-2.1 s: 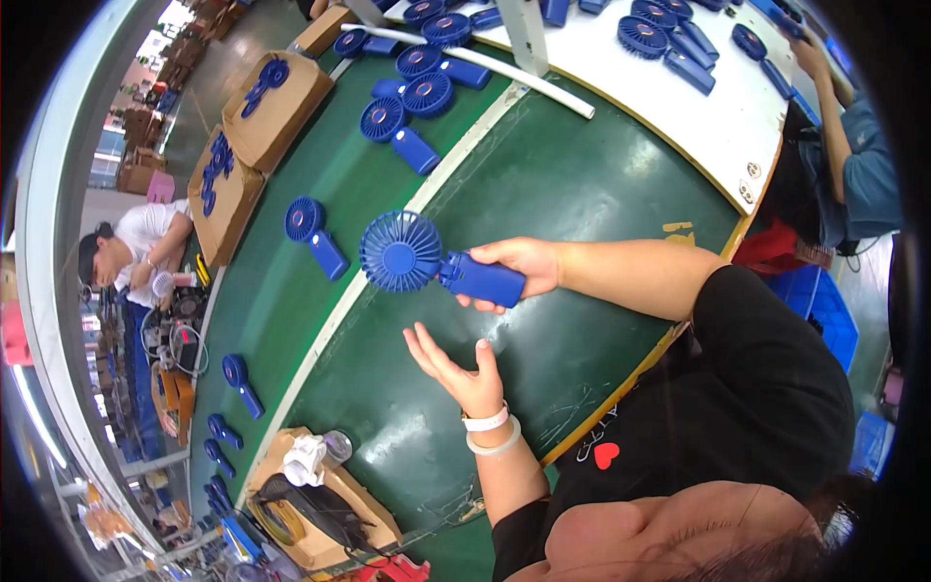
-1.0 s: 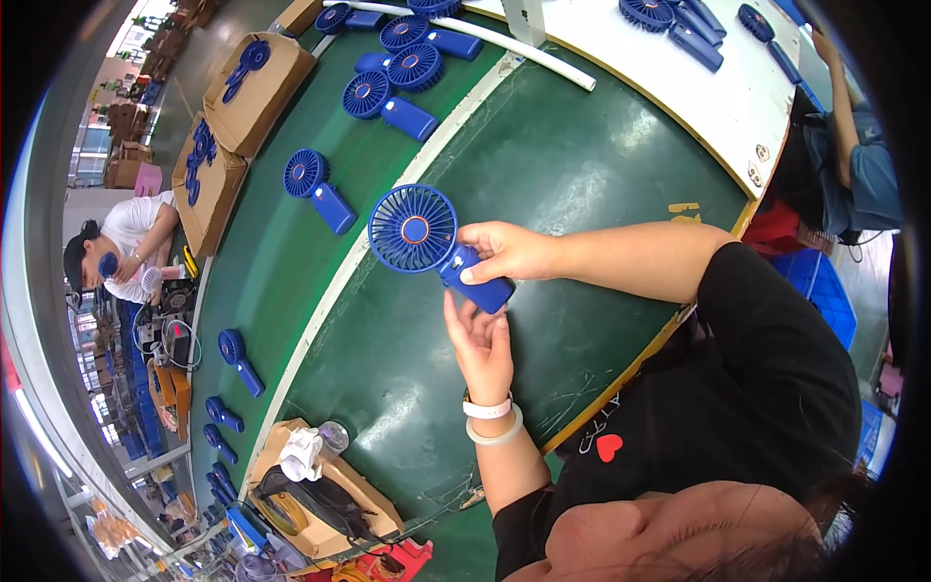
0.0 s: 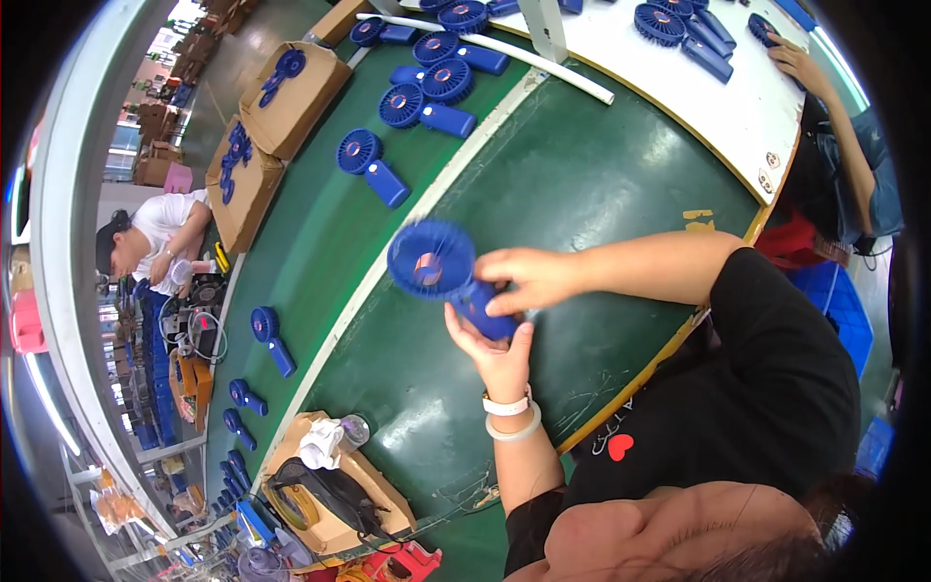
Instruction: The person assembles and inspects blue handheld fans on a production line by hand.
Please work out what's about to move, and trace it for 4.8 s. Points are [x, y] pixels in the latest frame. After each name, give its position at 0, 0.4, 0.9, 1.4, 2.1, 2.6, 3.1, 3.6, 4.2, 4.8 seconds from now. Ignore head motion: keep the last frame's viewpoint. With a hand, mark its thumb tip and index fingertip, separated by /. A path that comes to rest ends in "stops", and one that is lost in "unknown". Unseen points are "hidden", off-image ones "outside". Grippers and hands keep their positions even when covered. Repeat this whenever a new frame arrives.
blue handheld fan: [452, 282] [437, 311] [435, 318] [429, 327] [431, 326] [520, 265] [658, 64] [657, 72] stops
blue handheld fan: [370, 164] [377, 155] [379, 141] [460, 224] [461, 233] [465, 232] [465, 232] [465, 232] [465, 232] [443, 237]
clear bottle with white cloth: [330, 439] [330, 439] [330, 439] [330, 439] [330, 439] [330, 439] [330, 439] [330, 439] [327, 420] [460, 314]
left hand: [518, 318]/[445, 303] [490, 332]/[453, 302] [485, 343]/[450, 302] [456, 355]/[458, 312] [427, 353]/[457, 306] [560, 330]/[503, 284] [546, 317]/[532, 288] [454, 343]/[383, 362] [349, 403]/[323, 438] [505, 319]/[441, 314]
right hand: [489, 301]/[470, 282] [395, 207]/[385, 185] [397, 165]/[387, 164] [487, 214]/[459, 245] [482, 222]/[465, 249] [531, 301]/[513, 268] [650, 52]/[643, 55] [499, 268]/[472, 246] [517, 246]/[476, 250] [485, 235]/[470, 223]

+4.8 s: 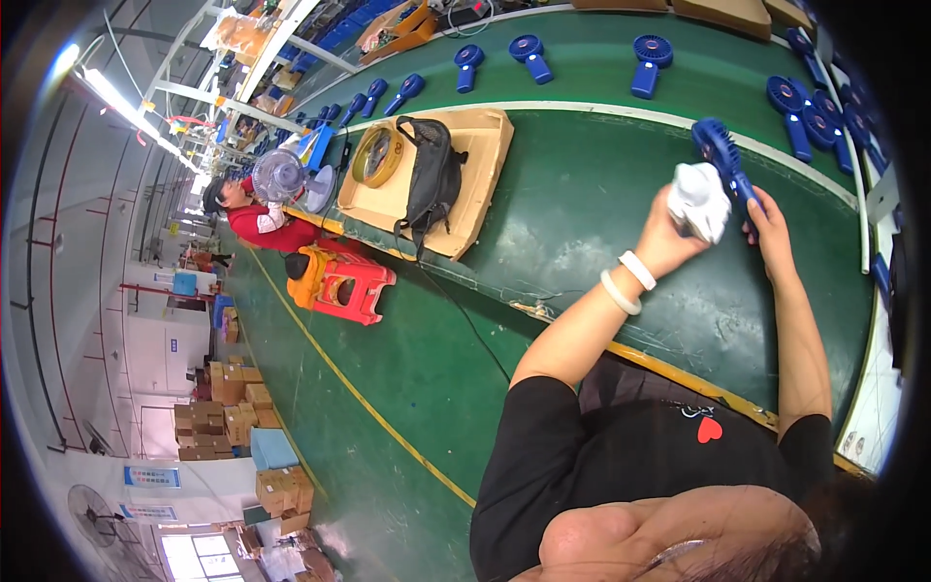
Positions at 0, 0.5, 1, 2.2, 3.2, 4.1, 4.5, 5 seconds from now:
blue handheld fan: [729, 169] [749, 161] [719, 172] [653, 163] [650, 164] [613, 152] stops
clear bottle with white cloth: [697, 204] [739, 237] [739, 237] [778, 246] [693, 190] [699, 188] [683, 239] [701, 171]
left hand: [713, 243]/[692, 187] [709, 215]/[713, 185] [732, 195]/[730, 190] [679, 208]/[662, 167] [641, 182]/[663, 167] [634, 184]/[626, 150] [615, 176]/[634, 159] [618, 171]/[637, 153]
right hand: [753, 202]/[750, 187] [760, 199]/[748, 189] [735, 235]/[745, 198] [758, 269]/[787, 214] [699, 212]/[706, 168] [679, 189]/[684, 180] [693, 243]/[685, 221] [698, 184]/[711, 148]

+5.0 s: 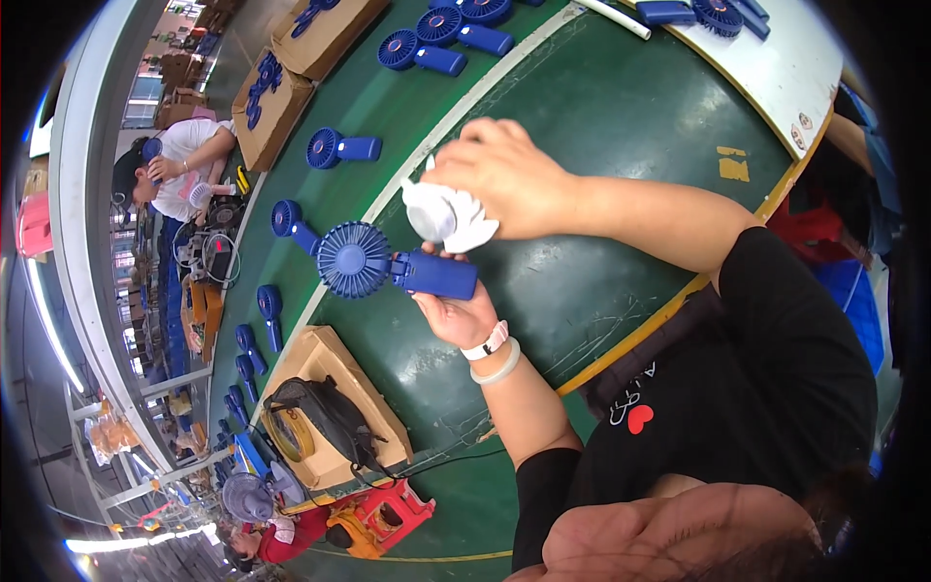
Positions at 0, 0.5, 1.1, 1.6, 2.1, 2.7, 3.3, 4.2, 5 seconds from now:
blue handheld fan: [391, 268] [453, 241] [456, 241] [459, 249] [457, 251] [461, 250] [459, 247] [456, 260] [450, 263]
blue handheld fan: [340, 148] [340, 148] [340, 148] [365, 112] [452, 138] [437, 145] [443, 147] [463, 152] [456, 225]
clear bottle with white cloth: [451, 212] [383, 375] [400, 358] stops
left hand: [410, 290]/[406, 253] [466, 255]/[474, 224] [483, 242]/[465, 227] [485, 251]/[467, 237] [485, 253]/[462, 239] [484, 251]/[464, 239] [485, 253]/[467, 237] [451, 278]/[467, 247] [445, 276]/[464, 250]
right hand: [463, 223]/[434, 186] [418, 388]/[377, 363] [435, 170]/[410, 154] [404, 120]/[394, 96] [522, 161]/[489, 138] [518, 177]/[474, 160] [503, 157]/[470, 176] [499, 191]/[475, 173] [493, 224]/[481, 225]

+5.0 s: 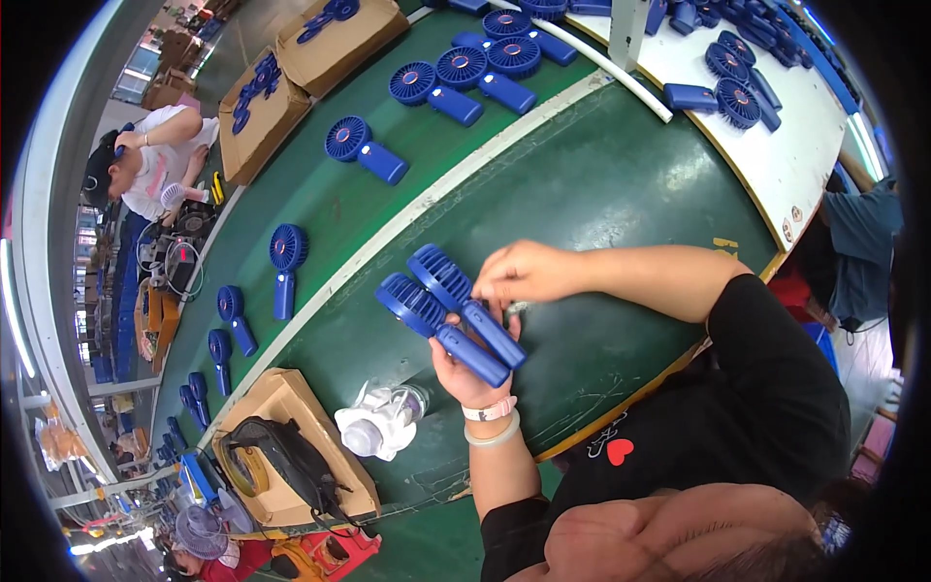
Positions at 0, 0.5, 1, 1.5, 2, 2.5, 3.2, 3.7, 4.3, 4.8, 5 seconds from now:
blue handheld fan: [438, 327] [424, 333] [415, 345] [430, 357] [433, 355] [434, 358] [437, 354] [452, 339] [456, 342] [519, 321] [509, 307]
blue handheld fan: [464, 303] [440, 306] [429, 316] [440, 322] [442, 315] [443, 315] [447, 314] [447, 316] [441, 323] [468, 291] [455, 270]
blue handheld fan: [362, 148] [366, 139] [430, 251] [473, 243] [476, 253] [480, 246] [485, 240] [437, 316] [429, 314] [414, 284] [408, 269]
left hand: [430, 340]/[454, 317] [418, 342]/[452, 302] [414, 360]/[445, 304] [429, 378]/[447, 312] [434, 373]/[452, 307] [435, 373]/[452, 309] [438, 370]/[454, 308] [462, 355]/[465, 295] [473, 354]/[457, 295] [536, 346]/[495, 285] [540, 340]/[490, 277]
right hand: [486, 293]/[472, 290] [391, 169]/[385, 142] [515, 262]/[470, 243] [513, 230]/[480, 249] [503, 269]/[481, 258] [500, 273]/[476, 253] [500, 264]/[479, 250] [504, 301]/[478, 268] [515, 307]/[483, 263] [539, 367]/[500, 307] [528, 343]/[496, 288]

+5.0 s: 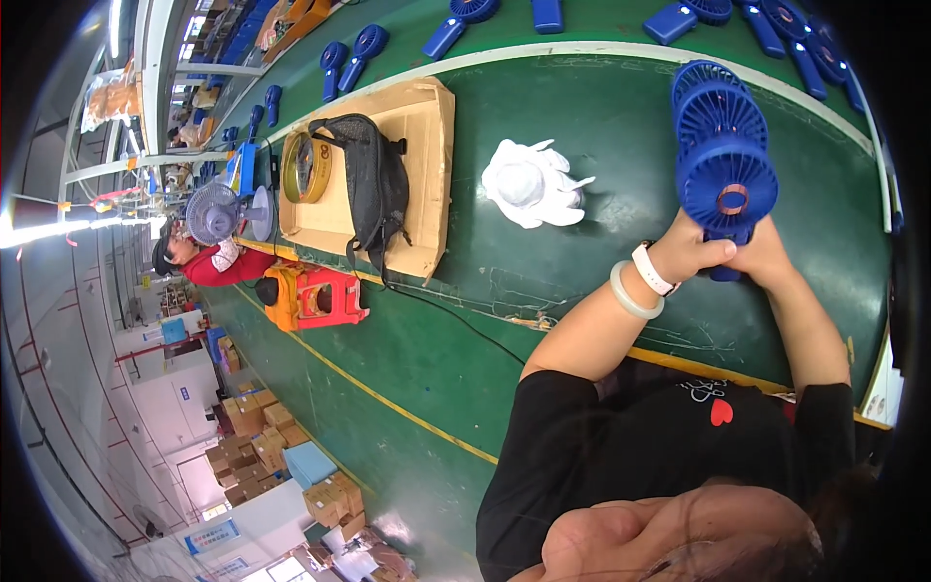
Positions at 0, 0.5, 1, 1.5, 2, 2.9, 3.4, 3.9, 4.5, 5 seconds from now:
blue handheld fan: [726, 204] [801, 144] [787, 150] hidden hidden hidden hidden hidden hidden hidden
blue handheld fan: [722, 131] [779, 123] [781, 141] hidden hidden hidden hidden hidden hidden hidden
blue handheld fan: [708, 87] [759, 120] [777, 131] hidden hidden hidden hidden hidden hidden hidden
blue handheld fan: [688, 13] [688, 13] [688, 13] [688, 13] [688, 13] [816, 84] [839, 146] [755, 73] [760, 70] [754, 63]
blue handheld fan: [755, 7] [755, 7] [755, 7] [755, 7] [755, 7] [755, 7] [755, 7] [753, 5] [794, 32] [771, 68]
left hand: [735, 253]/[727, 167] [728, 237]/[715, 163] [727, 254]/[739, 228] [716, 236]/[727, 209] [713, 234]/[724, 207] [710, 225]/[718, 200] [786, 188]/[784, 156] [735, 134]/[721, 108] [739, 135]/[727, 105] [730, 123]/[717, 95]
right hand: [712, 247]/[715, 181] [821, 170]/[750, 128] [793, 183]/[758, 145] unknown

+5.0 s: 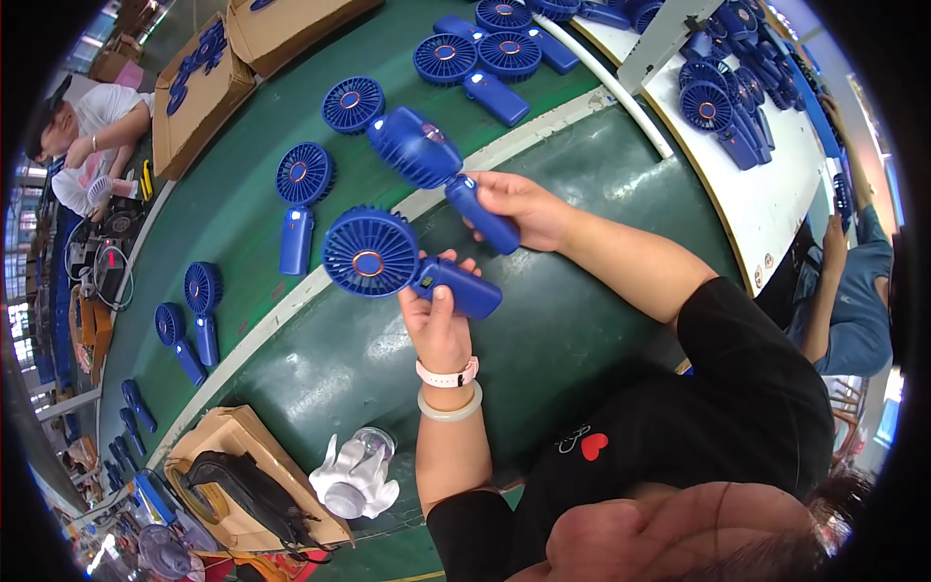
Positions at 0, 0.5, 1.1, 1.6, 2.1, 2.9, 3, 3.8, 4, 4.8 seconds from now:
blue handheld fan: [412, 268] [394, 299] [395, 280] [384, 270] [381, 281] [383, 272] [384, 274] [373, 284] stops
blue handheld fan: [447, 176] [449, 196] [451, 195] [411, 231] [405, 240] [402, 224] [401, 222] [384, 242] [388, 246] [397, 248]
blue handheld fan: hidden [695, 180] [695, 180] [695, 180] [679, 197] hidden hidden hidden hidden hidden
blue handheld fan: [301, 204] [301, 204] [301, 204] [301, 204] [301, 204] [363, 132] [358, 135] [429, 179] [440, 184] [456, 175]
left hand: [442, 284]/[417, 253] [469, 299]/[435, 284] [463, 308]/[421, 256] [427, 312]/[410, 258] [428, 319]/[411, 258] [463, 304]/[436, 235] [463, 302]/[433, 232] [440, 303]/[413, 245] [430, 316]/[405, 262] [429, 316]/[400, 261]
right hand: [482, 183]/[448, 182] [467, 230]/[448, 193] [466, 227]/[446, 194] [506, 282]/[470, 237] [701, 235]/[694, 201] [378, 202]/[353, 178] [378, 200]/[353, 175] [470, 201]/[447, 171] [459, 216]/[437, 200] [456, 219]/[435, 192]

